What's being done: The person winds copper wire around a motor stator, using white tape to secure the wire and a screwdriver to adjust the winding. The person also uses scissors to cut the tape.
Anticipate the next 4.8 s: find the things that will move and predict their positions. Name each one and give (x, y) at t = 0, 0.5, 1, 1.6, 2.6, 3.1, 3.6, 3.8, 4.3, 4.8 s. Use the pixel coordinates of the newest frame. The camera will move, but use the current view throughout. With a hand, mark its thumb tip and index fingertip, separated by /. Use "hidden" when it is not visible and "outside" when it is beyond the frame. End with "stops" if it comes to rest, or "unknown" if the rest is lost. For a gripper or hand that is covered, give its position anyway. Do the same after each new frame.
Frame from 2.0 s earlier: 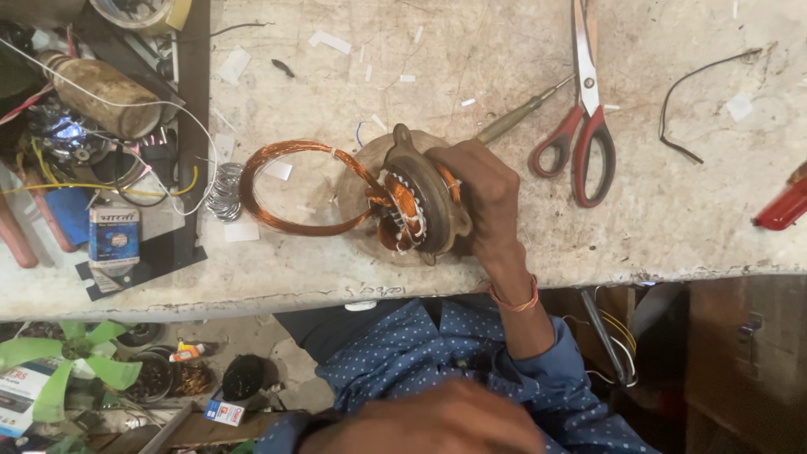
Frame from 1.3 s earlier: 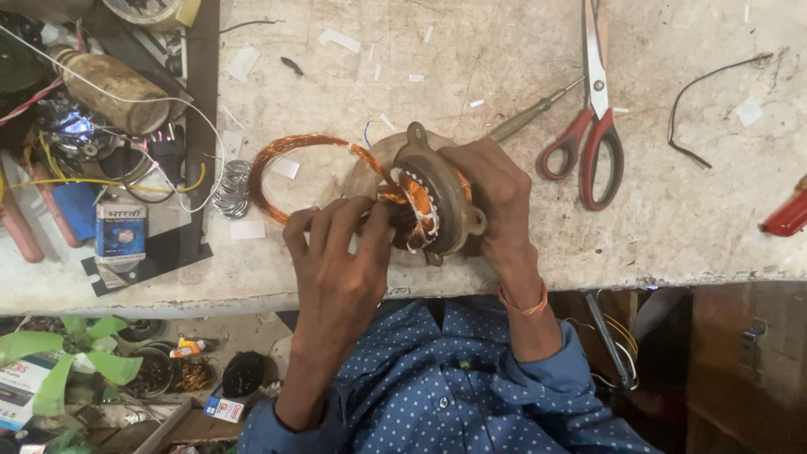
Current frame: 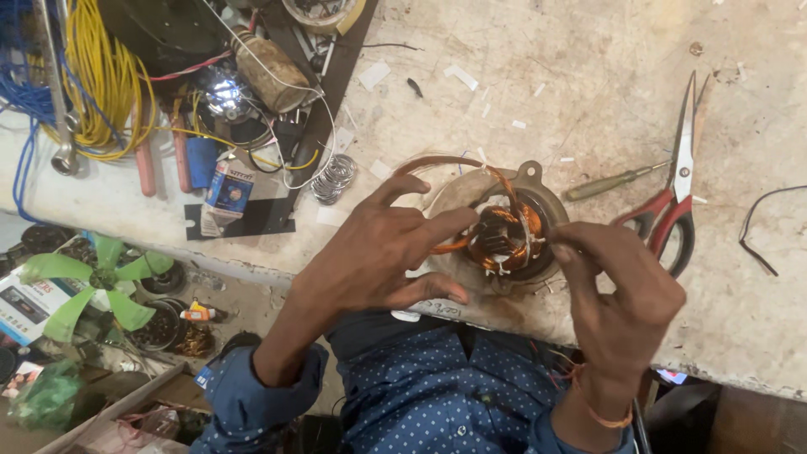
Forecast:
copper wire coil: (451, 199) (446, 183) (467, 198) (463, 189) (440, 199) (442, 202) (442, 203) (442, 196) (464, 204) (467, 229)
left hand: (467, 299)/(471, 212) (475, 241)/(475, 192) (492, 179)/(474, 161) (479, 195)/(470, 147) (424, 237)/(401, 236) (406, 225)/(395, 229) (406, 224)/(397, 222) (411, 222)/(400, 224) (464, 219)/(442, 257) (443, 200)/(491, 225)
right hand: (562, 233)/(570, 223) (513, 196)/(534, 163) (543, 171)/(550, 152) (723, 173)/(752, 146) (517, 224)/(535, 191) (512, 201)/(521, 191) (505, 188)/(504, 178) (508, 184)/(506, 176) (509, 181)/(508, 180) (511, 250)/(515, 235)

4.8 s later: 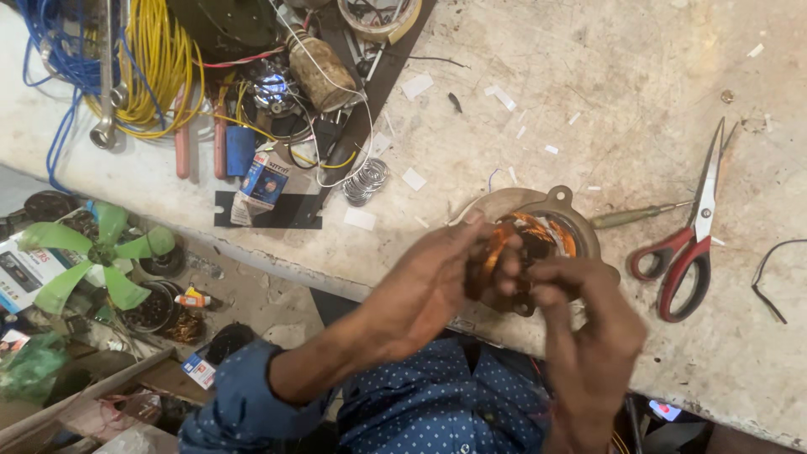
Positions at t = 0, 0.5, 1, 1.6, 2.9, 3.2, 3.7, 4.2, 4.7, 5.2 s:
copper wire coil: (497, 250) (518, 260) (543, 262) (534, 270) (552, 273) (551, 263) (544, 265) stops
left hand: (473, 218)/(515, 247) (491, 214)/(532, 243) (514, 274)/(526, 264) (525, 236)/(563, 199) (545, 269)/(573, 255) (561, 250)/(572, 239) (548, 250)/(567, 241) (538, 232)/(557, 190) (513, 225)/(524, 194) (521, 227)/(529, 178)
right hand: (534, 274)/(539, 259) (498, 296)/(525, 264) (532, 294)/(525, 280) (549, 298)/(522, 283) (592, 278)/(540, 274) (564, 292)/(553, 267) (557, 276)/(562, 247) (557, 265)/(572, 248) (561, 267)/(575, 252) (562, 272)/(570, 256)

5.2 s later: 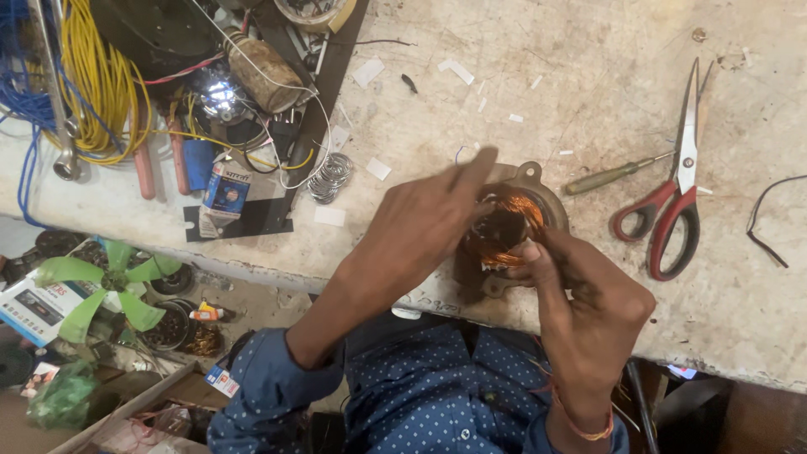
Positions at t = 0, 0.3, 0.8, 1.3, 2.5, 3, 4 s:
copper wire coil: (507, 232) (504, 217) (497, 212) (497, 209) (490, 194) stops
left hand: (488, 202)/(489, 150) (506, 247)/(511, 214) (504, 272)/(509, 237) (494, 263)/(500, 243) (480, 236)/(484, 230) (477, 243)/(481, 232) (488, 241)/(511, 205)
right hand: (533, 243)/(539, 225) (526, 246)/(529, 224) (521, 246)/(530, 224) (514, 239)/(530, 214) (527, 238)/(529, 227) (527, 218)/(536, 202) (529, 236)/(528, 223)

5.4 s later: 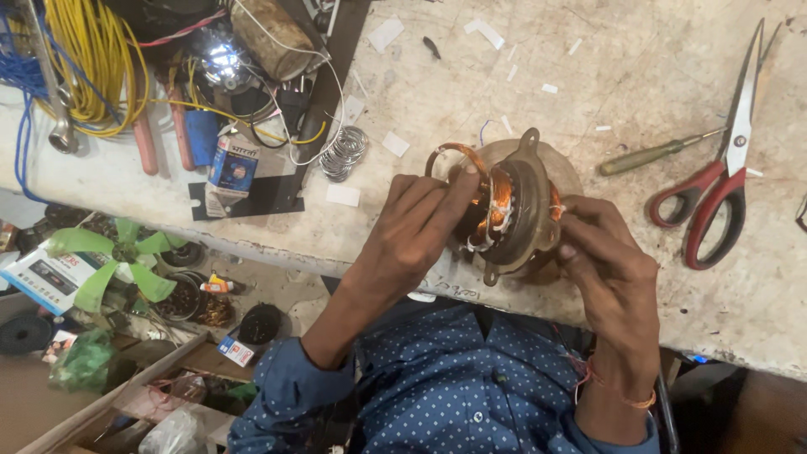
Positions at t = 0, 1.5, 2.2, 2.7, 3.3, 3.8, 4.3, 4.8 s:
motor stator in metal housing: (517, 209) (538, 212) (552, 221) (573, 213) (580, 214) (572, 212) (583, 208) (601, 204)
copper wire coil: (459, 173) (486, 172) (508, 175) (541, 188) (539, 204) (539, 209) (550, 208) (565, 200)
left hand: (445, 218)/(470, 166) (476, 218)/(496, 169) (498, 224)/(527, 179) (530, 188)/(590, 135) (531, 200)/(571, 146) (534, 174)/(573, 145) (514, 218)/(558, 149) (512, 200)/(514, 171)
right hand: (559, 245)/(547, 216) (559, 258)/(541, 261) (588, 266)/(567, 256) (595, 239)/(595, 213) (619, 243)/(605, 235) (583, 252)/(590, 231) (580, 209)/(608, 185) (667, 207)/(640, 174)

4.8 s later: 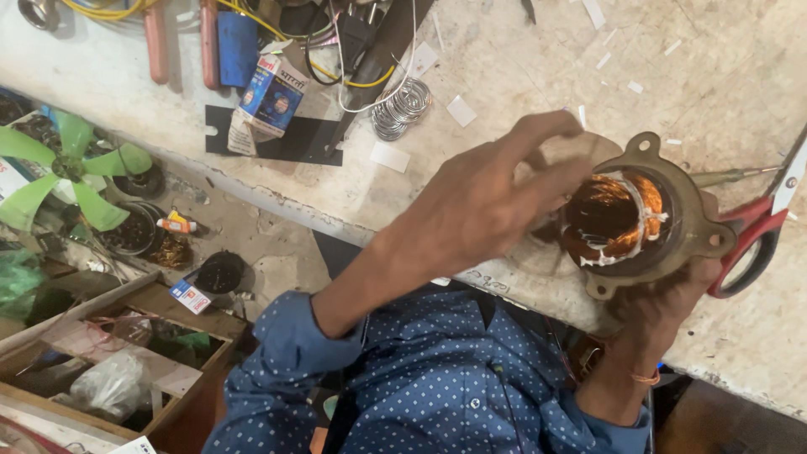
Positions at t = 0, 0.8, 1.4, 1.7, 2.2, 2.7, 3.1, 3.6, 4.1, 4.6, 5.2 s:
motor stator in metal housing: (639, 219) (642, 231) (640, 230) (656, 224) (646, 217) (649, 215) (643, 219) (637, 218) (619, 219) (598, 217) (591, 215)
copper wire coil: (603, 208) (618, 216) (614, 221) (616, 213) (618, 201) (624, 203) (619, 211) (599, 208) (580, 205) (562, 202) (555, 198)
left hand: (568, 200)/(580, 171) (583, 217)/(574, 206) (564, 224)/(553, 217) (591, 210)/(590, 199) (563, 186)/(559, 192) (574, 195)/(558, 201) (568, 188)/(554, 204) (585, 196)/(577, 193) (569, 201)/(585, 196) (536, 208)/(536, 205) (540, 213)/(528, 202)
right hand: (710, 236)/(686, 198) (713, 263)/(677, 211) (649, 231)/(688, 207) (647, 206)/(669, 195) (645, 212)/(665, 193) (692, 222)/(684, 196) (632, 200)/(659, 177) (620, 199)/(655, 186) (610, 208)/(646, 186) (594, 216)/(610, 193) (610, 209)/(607, 189)

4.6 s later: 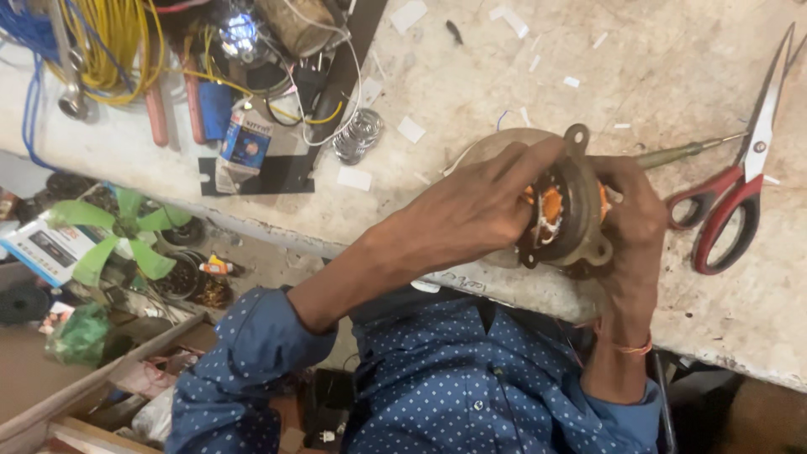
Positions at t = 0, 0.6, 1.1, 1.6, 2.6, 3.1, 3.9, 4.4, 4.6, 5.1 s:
motor stator in metal housing: (567, 206) (557, 204) (553, 200) (553, 200) (559, 195) (571, 194) (577, 193) stops
copper wire coil: (530, 195) (519, 193) (517, 190) (518, 191) (528, 183) (533, 179) (545, 176) (539, 180) (542, 180) hidden
left hand: (507, 205)/(504, 202) (508, 209)/(494, 200) (508, 206)/(507, 196) (502, 211)/(498, 198) (506, 205)/(505, 195) (517, 203)/(514, 188) (540, 189)/(526, 187) (508, 197)/(509, 185) (510, 191)/(511, 180) (506, 198)/(505, 200)
right hand: (567, 206)/(574, 180) (576, 196)/(571, 177) (564, 193)/(570, 175) (566, 231)/(567, 219) (578, 198)/(574, 167) (553, 205)/(575, 161) (573, 179)/(588, 160) (557, 187)/(587, 159) (557, 187)/(593, 156) (556, 208)/(573, 167)

